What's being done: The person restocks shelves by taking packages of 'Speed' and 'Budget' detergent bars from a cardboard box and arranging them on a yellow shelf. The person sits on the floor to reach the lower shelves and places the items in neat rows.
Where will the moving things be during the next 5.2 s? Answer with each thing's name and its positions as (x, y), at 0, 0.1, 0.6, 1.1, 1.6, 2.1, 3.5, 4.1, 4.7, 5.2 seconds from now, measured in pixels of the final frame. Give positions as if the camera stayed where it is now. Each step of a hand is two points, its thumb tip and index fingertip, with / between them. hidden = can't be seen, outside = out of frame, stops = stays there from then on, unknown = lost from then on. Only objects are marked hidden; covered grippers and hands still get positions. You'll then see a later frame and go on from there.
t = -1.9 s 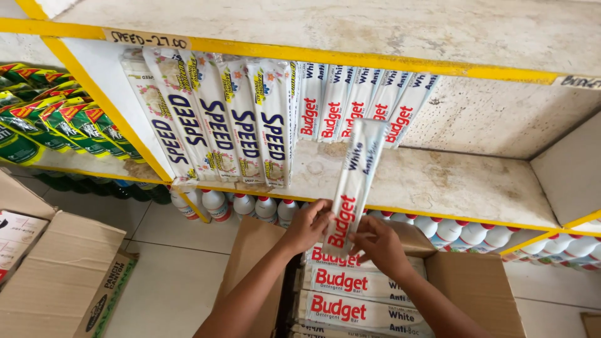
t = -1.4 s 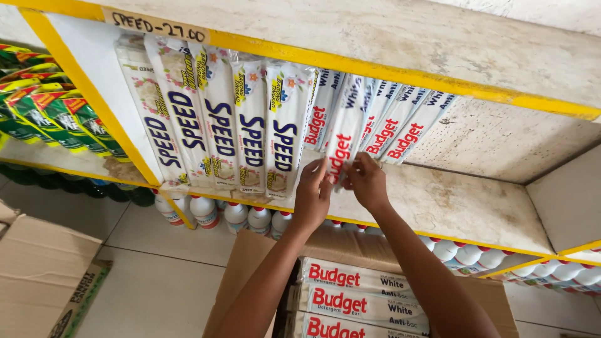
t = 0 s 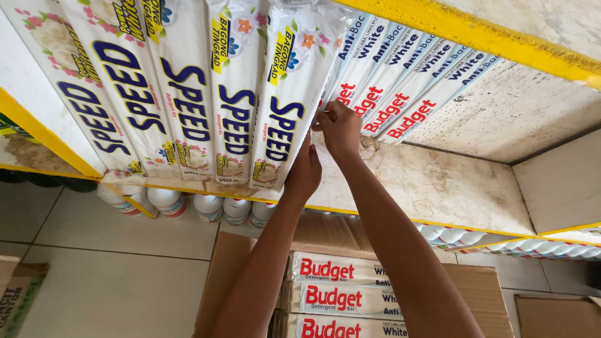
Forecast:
white Budget detergent bar: (355, 330) (355, 330) (355, 330) (355, 330) (355, 330) (355, 330) (372, 330) (369, 238) (351, 137) (357, 87)
left hand: (314, 148)/(307, 123) (314, 148)/(308, 124) (316, 149)/(309, 126) (320, 158)/(312, 128) (353, 262)/(347, 263) outside/(340, 330) outside/(349, 325) (346, 267)/(350, 260) (336, 175)/(332, 164) (330, 139)/(327, 115)
right hand: (319, 112)/(319, 114) (318, 112)/(319, 115) (320, 112)/(324, 120) (323, 119)/(327, 122) (370, 261)/(362, 262) outside (378, 337)/outside (375, 274)/(369, 264) (353, 188)/(349, 181) (347, 134)/(349, 134)

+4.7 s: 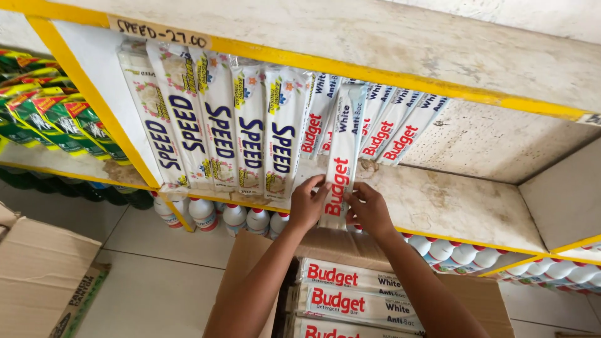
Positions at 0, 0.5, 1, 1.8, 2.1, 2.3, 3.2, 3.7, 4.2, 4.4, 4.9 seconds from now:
white Budget detergent bar: (344, 155) (349, 117) (350, 99) (346, 102) (342, 102) (332, 112) stops
white Budget detergent bar: (362, 305) (362, 305) (362, 305) (362, 305) (362, 305) (362, 305) (362, 305) (363, 301) (364, 310) (357, 316) (367, 245)
left hand: (330, 185)/(328, 177) (327, 158)/(325, 140) (324, 155)/(321, 136) (324, 160)/(321, 141) (323, 161)/(324, 144) (327, 170)/(330, 156) (334, 312)/(341, 292) (338, 311)/(338, 299) (347, 307)/(343, 299) (335, 309)/(324, 309) (346, 273)/(350, 267)
right hand: (345, 196)/(343, 192) (342, 154)/(345, 154) (341, 137)/(346, 133) (339, 134)/(344, 134) (342, 136)/(346, 130) (348, 143)/(350, 137) (363, 326)/(353, 326) (358, 317)/(349, 319) (355, 319)/(347, 326) (357, 329)/(351, 333) (368, 281)/(366, 274)

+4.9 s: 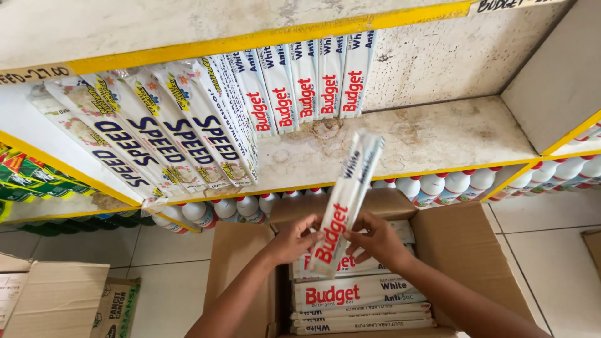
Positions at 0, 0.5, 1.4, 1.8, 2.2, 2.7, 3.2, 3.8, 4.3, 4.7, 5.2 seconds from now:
white Budget detergent bar: (347, 203) (316, 119) (299, 82) (299, 81) (296, 79) (288, 86) stops
white Budget detergent bar: (362, 237) (362, 237) (362, 237) (362, 237) (362, 237) (362, 237) (362, 237) (362, 237) (336, 256) (340, 263) (333, 265)
left hand: (324, 234)/(329, 228) (310, 161)/(308, 149) (292, 101)/(289, 102) (290, 98)/(287, 102) (288, 98)/(286, 101) (292, 108)/(288, 114) (315, 204)/(308, 212) (292, 264)/(291, 255) (292, 277)/(288, 271) (302, 270)/(295, 264) (293, 309)/(299, 300)
right hand: (346, 235)/(346, 230) (325, 171)/(324, 166) (308, 111)/(313, 106) (306, 107)/(312, 103) (305, 106)/(311, 105) (311, 111)/(319, 102) (336, 187)/(335, 188) (326, 283)/(320, 282) (313, 271)/(306, 278) (322, 277)/(319, 285) (323, 298)/(320, 292)

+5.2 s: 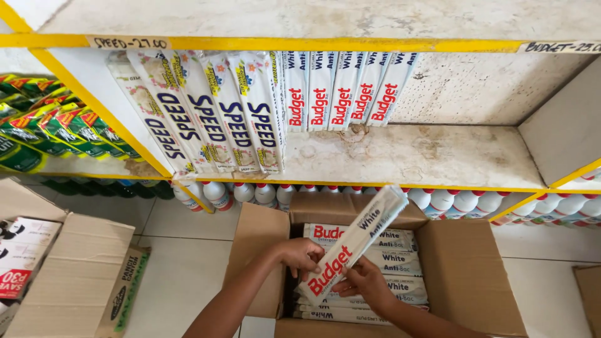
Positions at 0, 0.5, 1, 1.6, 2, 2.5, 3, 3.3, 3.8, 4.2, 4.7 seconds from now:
white Budget detergent bar: (353, 244) (362, 179) (361, 117) (355, 91) (348, 84) (353, 83) (357, 82) (358, 81) (358, 80) (360, 88) (360, 88)
left hand: (318, 272)/(322, 267) (342, 222)/(342, 220) (356, 156)/(355, 150) (357, 113)/(349, 116) (348, 101)/(341, 105) (354, 83)/(342, 86) (355, 80)/(345, 46) (354, 78)/(344, 47) (353, 80)/(345, 45) (352, 86)/(348, 56) (355, 173)/(349, 173)
right hand: (345, 267)/(341, 263) (354, 232)/(354, 227) (369, 164)/(367, 159) (368, 117)/(371, 113) (359, 107)/(364, 104) (364, 103)/(369, 98) (365, 104)/(370, 90) (364, 106)/(364, 90) (365, 107)/(365, 94) (373, 105)/(380, 96) (367, 172)/(368, 169)

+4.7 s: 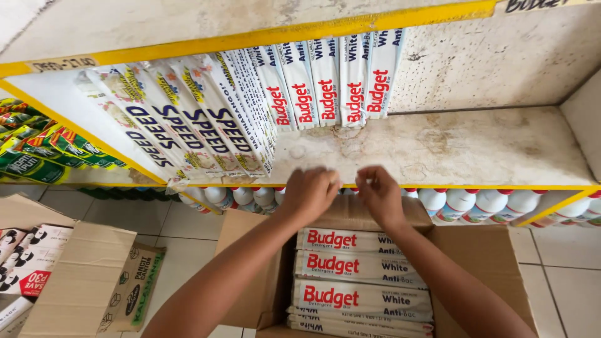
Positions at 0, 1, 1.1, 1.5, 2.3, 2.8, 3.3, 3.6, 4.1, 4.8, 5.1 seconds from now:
white Budget detergent bar: (357, 268) (357, 268) (357, 268) (359, 271) (353, 286) (340, 253) (366, 143) (390, 91) (381, 74) (369, 74) (368, 75)
left hand: (339, 183)/(334, 182) (307, 272)/(292, 247) (309, 271)/(291, 249) (304, 269)/(305, 269) (295, 285)/(299, 285) (292, 310)/(296, 298) (345, 220)/(344, 210) (368, 158)/(363, 153) (366, 120)/(365, 123) (357, 111)/(355, 119) (354, 113)/(353, 119)
right hand: (359, 179)/(361, 175) (361, 300)/(353, 299) (362, 298)/(356, 296) (355, 296)/(349, 293) (332, 300)/(327, 299) (324, 293)/(325, 278) (361, 199)/(363, 185) (386, 140)/(390, 124) (384, 109)/(389, 87) (376, 103)/(380, 80) (375, 106)/(380, 83)

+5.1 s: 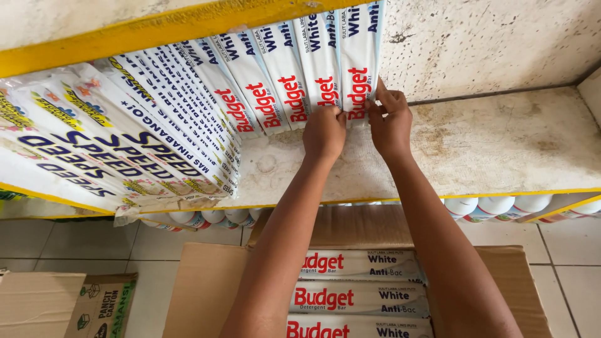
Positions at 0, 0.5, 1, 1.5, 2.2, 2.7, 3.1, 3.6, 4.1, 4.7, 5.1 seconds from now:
white Budget detergent bar: (352, 264) (352, 264) (352, 264) (352, 264) (355, 274) (330, 320) (303, 294) (271, 251) (257, 184) (256, 100) (257, 68)
left hand: (344, 114)/(342, 121) (325, 146)/(315, 158) (297, 298)/(289, 289) (289, 288)/(281, 275) (295, 276)/(285, 274) outside outside outside (199, 281)/(215, 286) (236, 206)/(234, 188) (245, 161)/(223, 142)
right hand: (369, 103)/(375, 75) (379, 127)/(390, 95) (344, 273)/(340, 255) (313, 320)/(307, 310) (317, 297)/(311, 301) outside outside (262, 299)/(262, 285) (250, 205)/(250, 208) (242, 161)/(247, 155) (233, 118)/(236, 110)

